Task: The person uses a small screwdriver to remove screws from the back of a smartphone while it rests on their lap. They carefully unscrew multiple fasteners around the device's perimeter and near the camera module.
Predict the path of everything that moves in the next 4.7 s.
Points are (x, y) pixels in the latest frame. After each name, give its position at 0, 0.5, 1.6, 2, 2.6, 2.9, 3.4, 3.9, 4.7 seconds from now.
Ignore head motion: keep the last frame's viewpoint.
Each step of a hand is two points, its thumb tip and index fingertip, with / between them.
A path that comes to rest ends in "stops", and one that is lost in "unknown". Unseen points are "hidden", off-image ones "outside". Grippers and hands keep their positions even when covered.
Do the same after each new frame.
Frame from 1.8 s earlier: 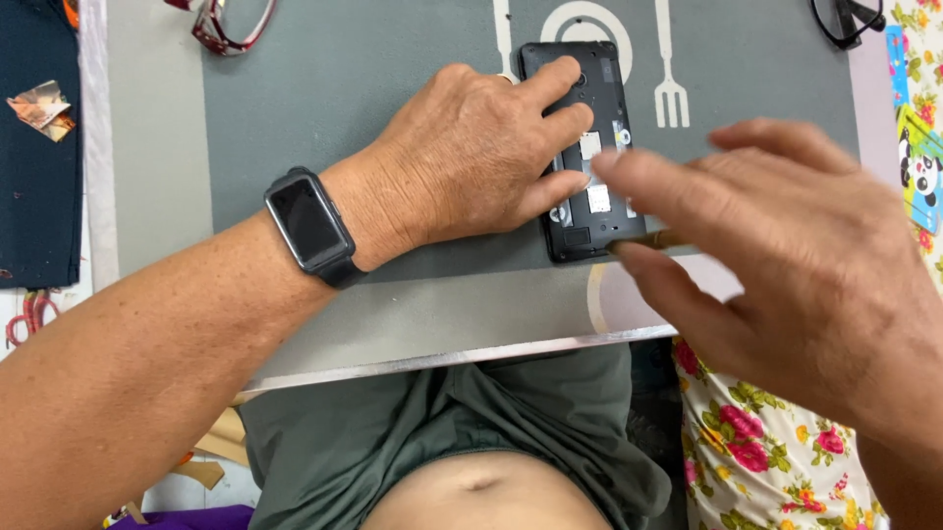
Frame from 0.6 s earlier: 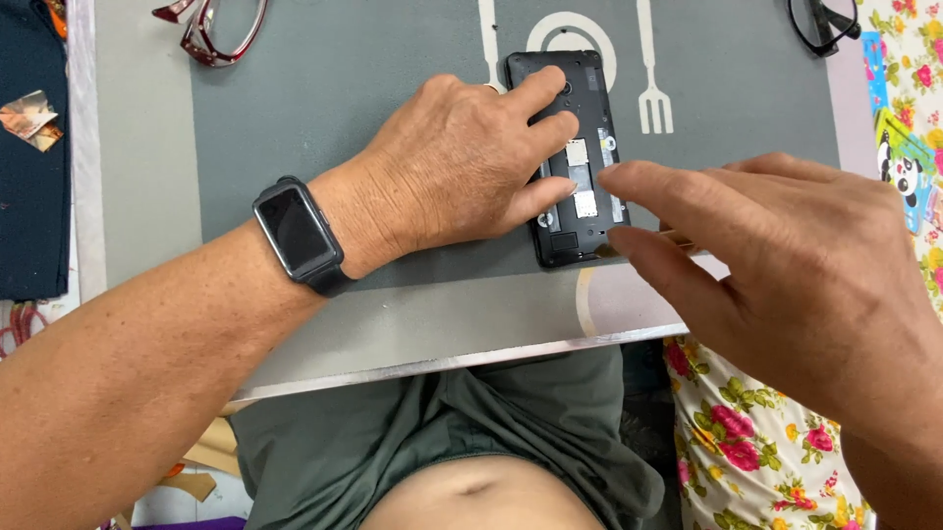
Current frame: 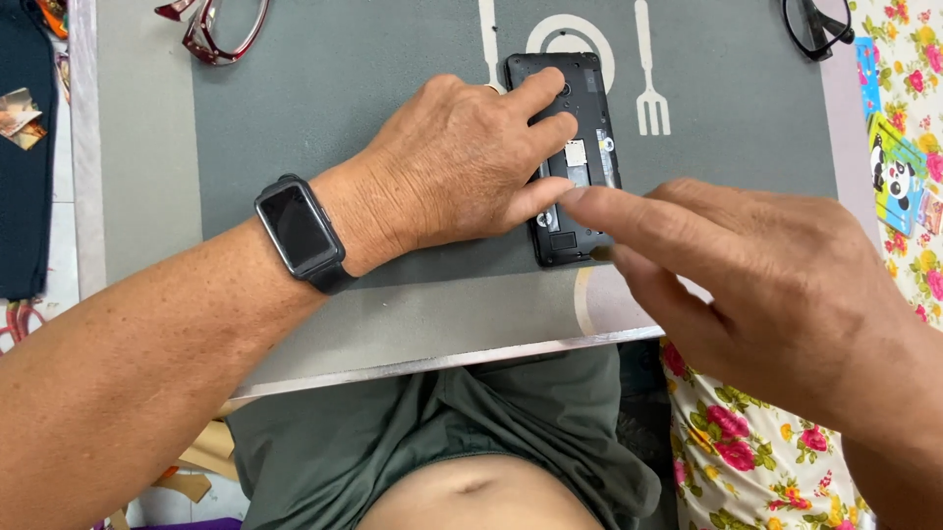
small brass screwdriver: (607, 253) (657, 243) (615, 252) (616, 249) (614, 250) (607, 254) (632, 246) (622, 248) (607, 250)
right hand: (632, 237)/(579, 200) (607, 231)/(602, 194) (654, 254)/(579, 217) (645, 238)/(598, 201) (646, 205)/(632, 212) (642, 206)/(617, 217) (636, 237)/(601, 194) (637, 229)/(616, 175) (624, 231)/(618, 206)

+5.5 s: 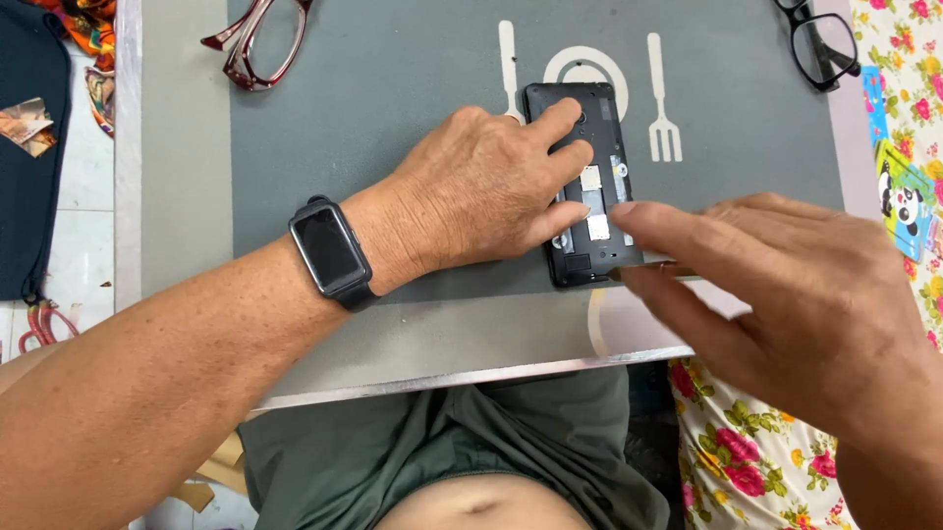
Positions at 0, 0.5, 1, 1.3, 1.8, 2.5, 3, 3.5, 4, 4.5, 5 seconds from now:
small brass screwdriver: (672, 269) (621, 275) (631, 273) (649, 267) (630, 272) (675, 269) (658, 271) (656, 272) (638, 277) (647, 273) (673, 268)
right hand: (640, 256)/(628, 226) (637, 254)/(628, 218) (684, 238)/(621, 219) (660, 253)/(607, 221) (660, 259)/(600, 233) (636, 257)/(630, 224) (631, 261)/(621, 217) (656, 254)/(615, 223) (659, 270)/(606, 242) (642, 261)/(607, 228) (650, 248)/(626, 212)

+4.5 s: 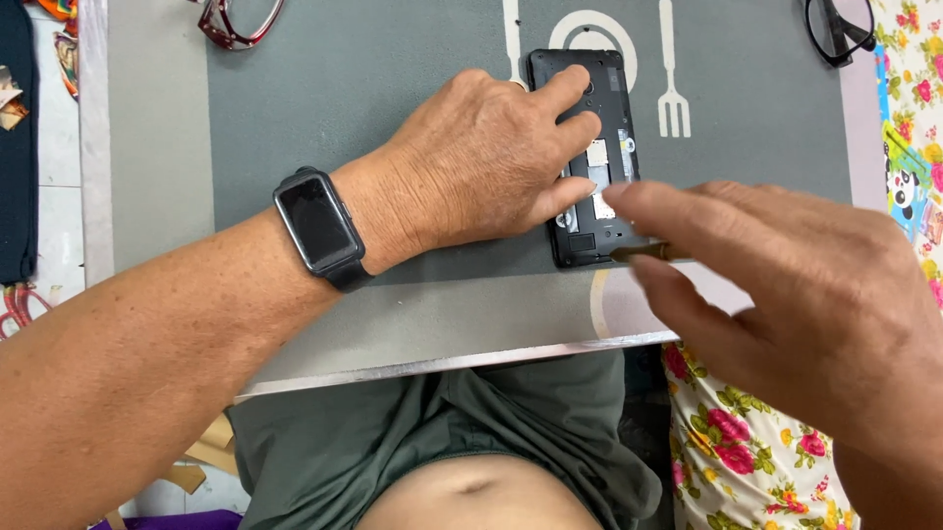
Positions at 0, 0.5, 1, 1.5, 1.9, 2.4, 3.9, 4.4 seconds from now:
small brass screwdriver: (660, 252) (688, 247) (687, 244) (707, 235) (708, 242) (832, 47) outside outside
left hand: (590, 187)/(559, 139) (589, 185)/(557, 139) (590, 186)/(562, 138) (584, 184)/(568, 133) (575, 170)/(570, 128) outside (542, 26)/(520, 38) outside
right hand: (654, 240)/(620, 203) (663, 226)/(639, 187) (662, 227)/(638, 183) (668, 226)/(670, 156) (702, 252)/(676, 168) (780, 58)/outside outside outside

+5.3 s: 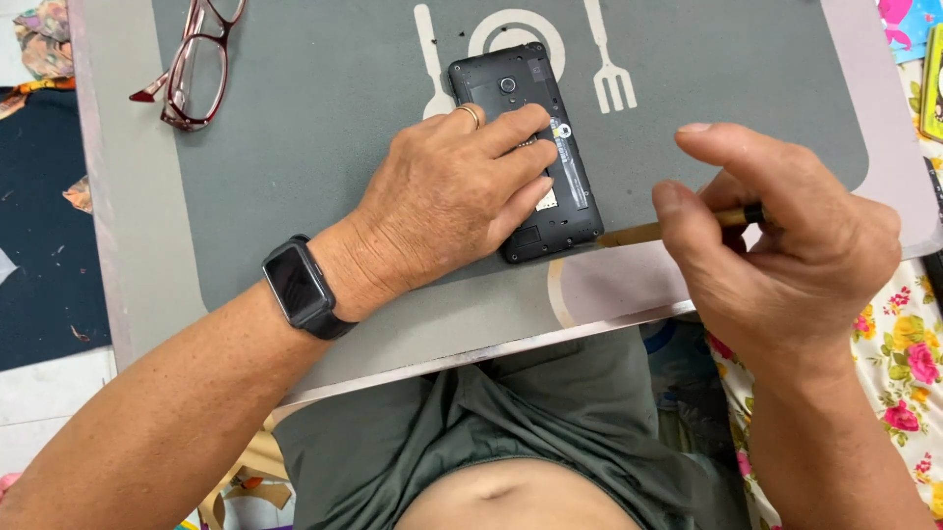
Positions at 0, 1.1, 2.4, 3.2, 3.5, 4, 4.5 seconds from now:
small brass screwdriver: (707, 221) (623, 210) (575, 229) (582, 233) (587, 232) (595, 230) (605, 228)
left hand: (542, 171)/(530, 161) (542, 174)/(530, 162) (540, 197)/(527, 185) (535, 188)/(508, 192) (528, 181)/(501, 193) (519, 178)/(499, 192) (516, 180)/(502, 192)
right hand: (682, 174)/(697, 136) (580, 214)/(548, 169) (597, 188)/(554, 161) (621, 203)/(550, 188) (595, 227)/(524, 219) (580, 230)/(534, 210) (581, 226)/(551, 176)

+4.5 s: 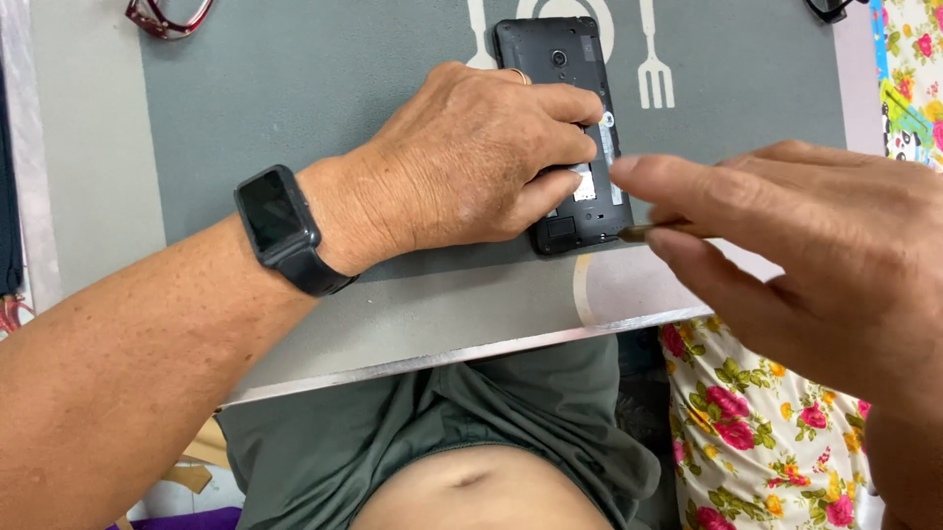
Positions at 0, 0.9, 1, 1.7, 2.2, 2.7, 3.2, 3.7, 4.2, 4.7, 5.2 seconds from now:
small brass screwdriver: (681, 230) (696, 218) (700, 220) (702, 219) (691, 227) (710, 221) (687, 227) (684, 229) (668, 229) (702, 231) (635, 233)
left hand: (565, 165)/(543, 175) (544, 134)/(570, 159) (541, 136)/(558, 163) (538, 141)/(568, 162) (539, 141)/(563, 166) (542, 143)/(570, 160) (542, 146)/(571, 162) (542, 147)/(570, 166) (537, 143)/(568, 163) (542, 144)/(568, 162) (540, 150)/(571, 167)
right hand: (649, 224)/(631, 167) (647, 206)/(637, 140) (656, 209)/(636, 143) (646, 200)/(642, 130) (650, 222)/(639, 142) (648, 207)/(643, 161) (663, 217)/(636, 156) (645, 229)/(631, 160) (661, 219)/(633, 186) (649, 201)/(690, 235) (663, 204)/(632, 175)

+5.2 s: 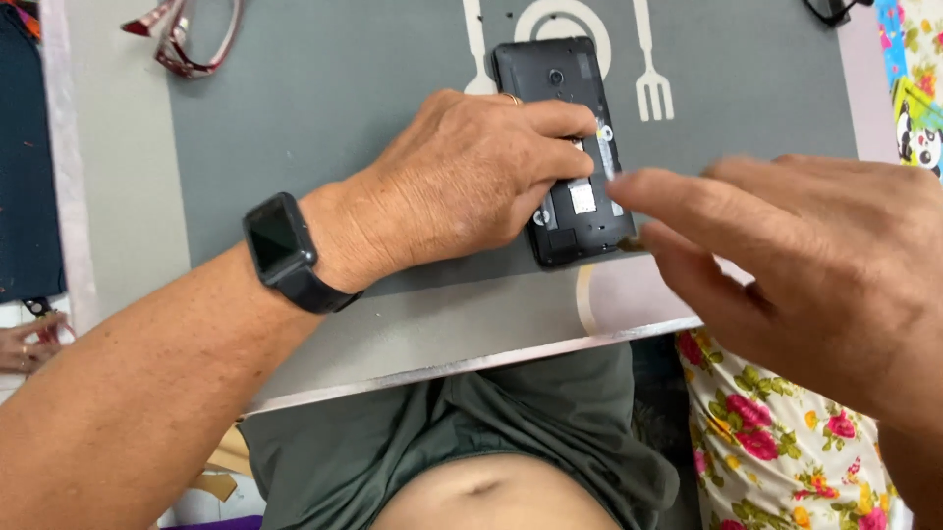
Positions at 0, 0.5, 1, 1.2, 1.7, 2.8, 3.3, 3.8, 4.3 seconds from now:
small brass screwdriver: (634, 244) (682, 237) (691, 233) (704, 232) (697, 238) (711, 224) (686, 239) (647, 245) (662, 241)
left hand: (543, 164)/(573, 180) (546, 169)/(567, 182) outside (508, 2)/(512, 7) (504, 3)/(504, 21) (568, 176)/(559, 180) (576, 174)/(553, 180) (570, 168)/(539, 192) (573, 180)/(540, 189)
right hand: (661, 215)/(629, 188) (640, 236)/(631, 191) (660, 221)/(647, 191) (668, 218)/(659, 192) (668, 240)/(671, 195) (650, 209)/(657, 185) (668, 242)/(629, 190) (663, 208)/(660, 197) (701, 220)/(635, 176)

